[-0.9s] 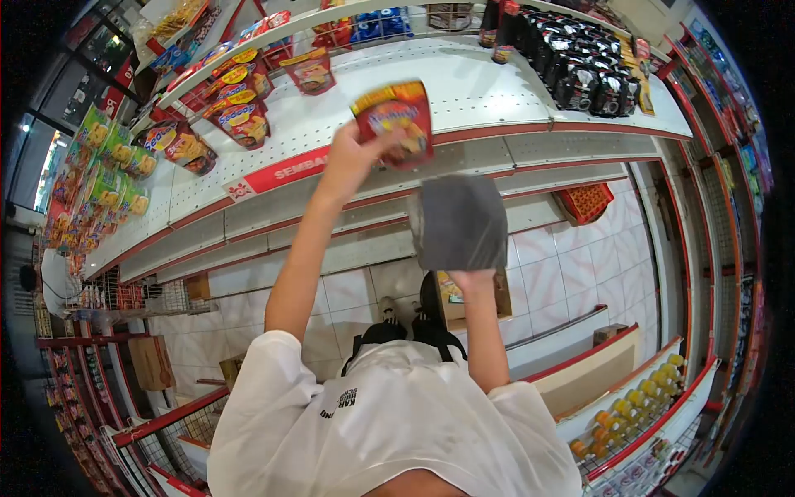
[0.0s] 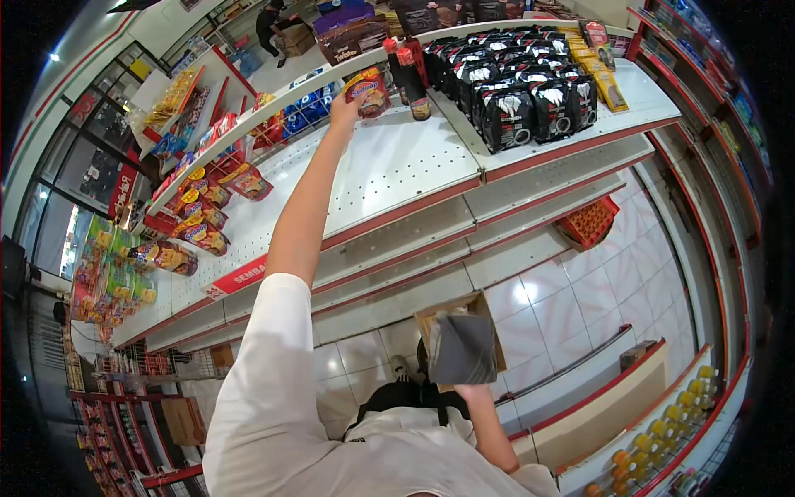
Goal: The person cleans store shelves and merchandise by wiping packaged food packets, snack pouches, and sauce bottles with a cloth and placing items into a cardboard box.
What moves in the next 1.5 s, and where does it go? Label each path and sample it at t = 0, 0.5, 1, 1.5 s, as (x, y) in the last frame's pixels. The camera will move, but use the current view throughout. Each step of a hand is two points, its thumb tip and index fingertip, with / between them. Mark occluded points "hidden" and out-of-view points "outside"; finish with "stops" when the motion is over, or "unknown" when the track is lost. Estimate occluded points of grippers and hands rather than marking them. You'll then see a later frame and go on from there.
red sauce pouch: (247, 181) (247, 181) (286, 162) (385, 103)
gray cleaning cloth: (462, 349) (448, 343) (434, 346) (455, 340)
left hand: (365, 91)/(361, 86) (281, 160)/(274, 136) (278, 151)/(272, 140) (382, 93)/(383, 78)
right hand: (477, 341)/(459, 327) (462, 337)/(444, 326) (445, 333)/(423, 322) (471, 336)/(453, 321)

